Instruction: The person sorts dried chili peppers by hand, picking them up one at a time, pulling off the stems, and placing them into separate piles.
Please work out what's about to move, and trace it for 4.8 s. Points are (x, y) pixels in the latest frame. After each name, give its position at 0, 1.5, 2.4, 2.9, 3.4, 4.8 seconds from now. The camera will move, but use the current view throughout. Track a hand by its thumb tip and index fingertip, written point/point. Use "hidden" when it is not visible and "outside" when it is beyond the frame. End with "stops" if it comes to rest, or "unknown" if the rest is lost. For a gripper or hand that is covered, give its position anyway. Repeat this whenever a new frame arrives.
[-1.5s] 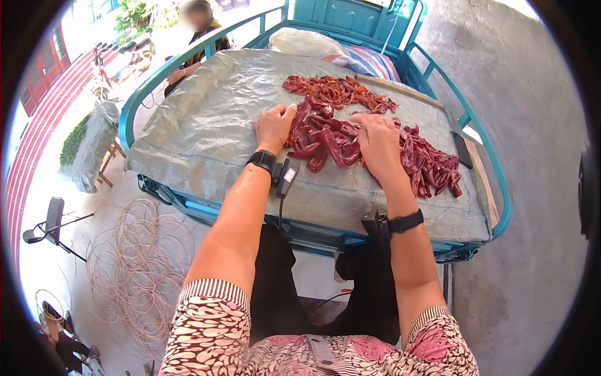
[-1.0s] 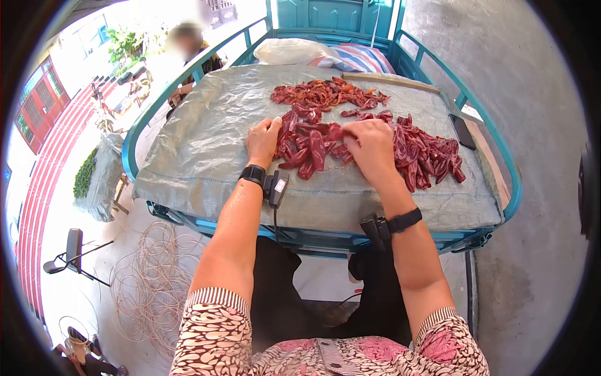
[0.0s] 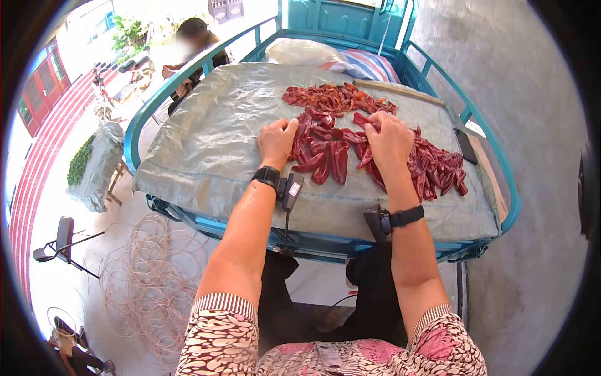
glossy red dried chili: (364, 121) (345, 129) stops
slender red dried chili: (365, 158) (365, 158) (365, 158) (365, 158) (365, 154) (356, 130)
right hand: (367, 125)/(372, 121) (377, 134)/(368, 129) (365, 129)/(352, 127) (378, 140)/(373, 130) (388, 148)/(380, 144) (381, 135)/(384, 128)

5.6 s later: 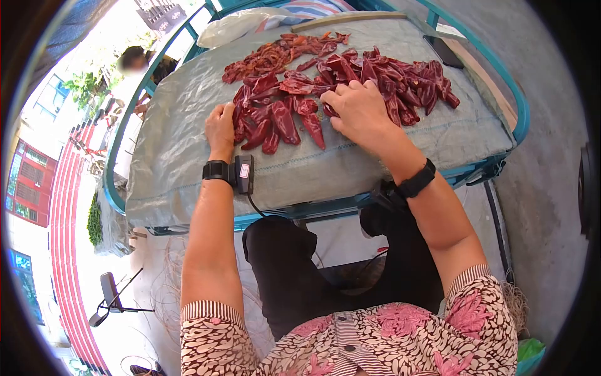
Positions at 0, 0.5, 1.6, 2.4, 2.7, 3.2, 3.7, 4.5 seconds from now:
broad bright red dried chili: (332, 110) (322, 107) (325, 129) stops
long tapered red dried chili: hidden hidden hidden (348, 82) (343, 95) (318, 98) stops
long maroon dried chili: hidden hidden hidden hidden hidden (342, 74) (330, 49) (295, 71)
right hand: (334, 116)/(330, 101) (325, 93)/(323, 82) (325, 66)/(325, 61) (345, 80)/(345, 67) (332, 61)/(334, 50) (344, 93)/(339, 79) (337, 57)/(335, 43) (339, 83)/(333, 68)

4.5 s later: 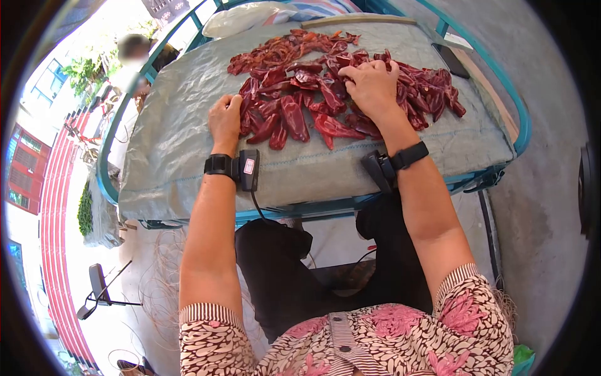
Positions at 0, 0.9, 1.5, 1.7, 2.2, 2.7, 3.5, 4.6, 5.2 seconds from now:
pointed red dried chili: hidden hidden (303, 80) (308, 71) (317, 89) (316, 90) hidden hidden hidden
large dark red dried chili: hidden hidden hidden hidden hidden (337, 74) (329, 65) (322, 66) hidden
left hand: (236, 96)/(236, 99) (230, 85)/(225, 74) (303, 94)/(299, 78) (312, 84)/(303, 64) (315, 93)/(313, 78) (316, 96)/(314, 80) (320, 89)/(310, 66) (311, 84)/(296, 64) (315, 87)/(305, 73)
right hand: (350, 83)/(345, 67) (357, 65)/(356, 56) (341, 70)/(340, 56) (343, 73)/(343, 61) (348, 82)/(345, 67) (340, 81)/(334, 71) (339, 57)/(328, 56) (332, 62)/(327, 56) (350, 51)/(354, 44)

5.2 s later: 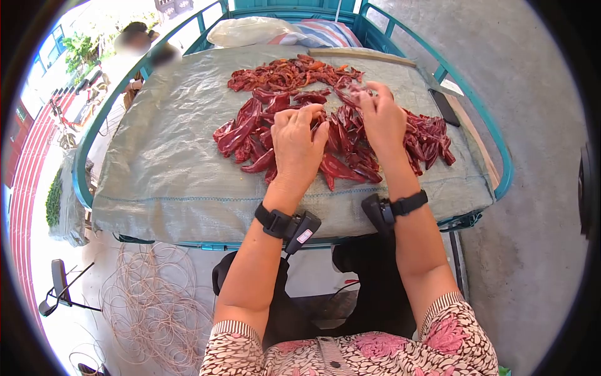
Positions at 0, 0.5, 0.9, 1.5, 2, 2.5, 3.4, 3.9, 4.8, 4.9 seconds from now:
small bunch of red dried chilies: hidden hidden (355, 105) (364, 72) (338, 98) (338, 102) hidden hidden hidden hidden
handful of dark red dried chilies: hidden hidden hidden hidden hidden hidden hidden hidden (359, 119) (366, 106)
left hand: (328, 125)/(320, 109) (320, 128)/(317, 118) (317, 129)/(316, 120) (313, 124)/(314, 117) (318, 121)/(311, 96) (293, 114)/(282, 98) (287, 116)/(286, 104) (289, 117)/(289, 108) (336, 113)/(338, 105) (340, 109)/(339, 99)
right hand: (366, 94)/(369, 86) (355, 99)/(357, 85) (351, 105)/(350, 99) (365, 65)/(358, 61) (342, 93)/(329, 89) (340, 99)/(338, 97) (337, 91)/(340, 88) (360, 106)/(360, 91) (357, 133)/(363, 102) (360, 123)/(372, 94)

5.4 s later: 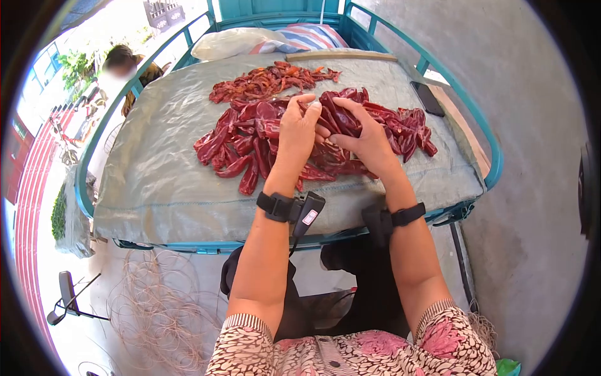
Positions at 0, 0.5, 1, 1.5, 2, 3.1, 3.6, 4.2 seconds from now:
handful of dark red dried chilies: (338, 114) (354, 119) (341, 113) (350, 115) (349, 114) (360, 133) (367, 154) hidden
left hand: (317, 102)/(315, 99) (302, 92)/(273, 80) (327, 109)/(319, 99) (310, 106)/(303, 98) (339, 107)/(328, 91) (309, 99)/(304, 90) (321, 107)/(322, 96) (338, 118)/(339, 111)
right hand: (332, 141)/(337, 100) (347, 124)/(356, 98) (334, 127)/(341, 100) (357, 106)/(349, 99) (365, 102)/(346, 101) (372, 101)/(351, 105) (382, 114)/(379, 111) (373, 146)/(374, 134)

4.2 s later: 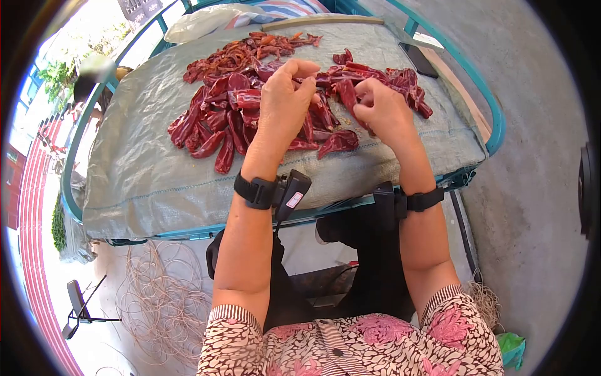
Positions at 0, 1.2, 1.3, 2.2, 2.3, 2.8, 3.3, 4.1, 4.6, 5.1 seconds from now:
left hand: (314, 78)/(316, 71) (291, 81)/(293, 69) (291, 83)/(291, 72) (296, 92)/(296, 85) (296, 92)/(296, 84) (288, 85)/(286, 77) (261, 91)/(254, 90) stops
right hand: (359, 108)/(359, 95) (355, 110)/(354, 95) (355, 111)/(351, 96) (345, 93)/(337, 77) (341, 85)/(337, 72) (326, 69)/(329, 50) (355, 88)/(361, 75) (354, 83)/(361, 79) (365, 84)/(373, 77) (371, 120)/(376, 108)

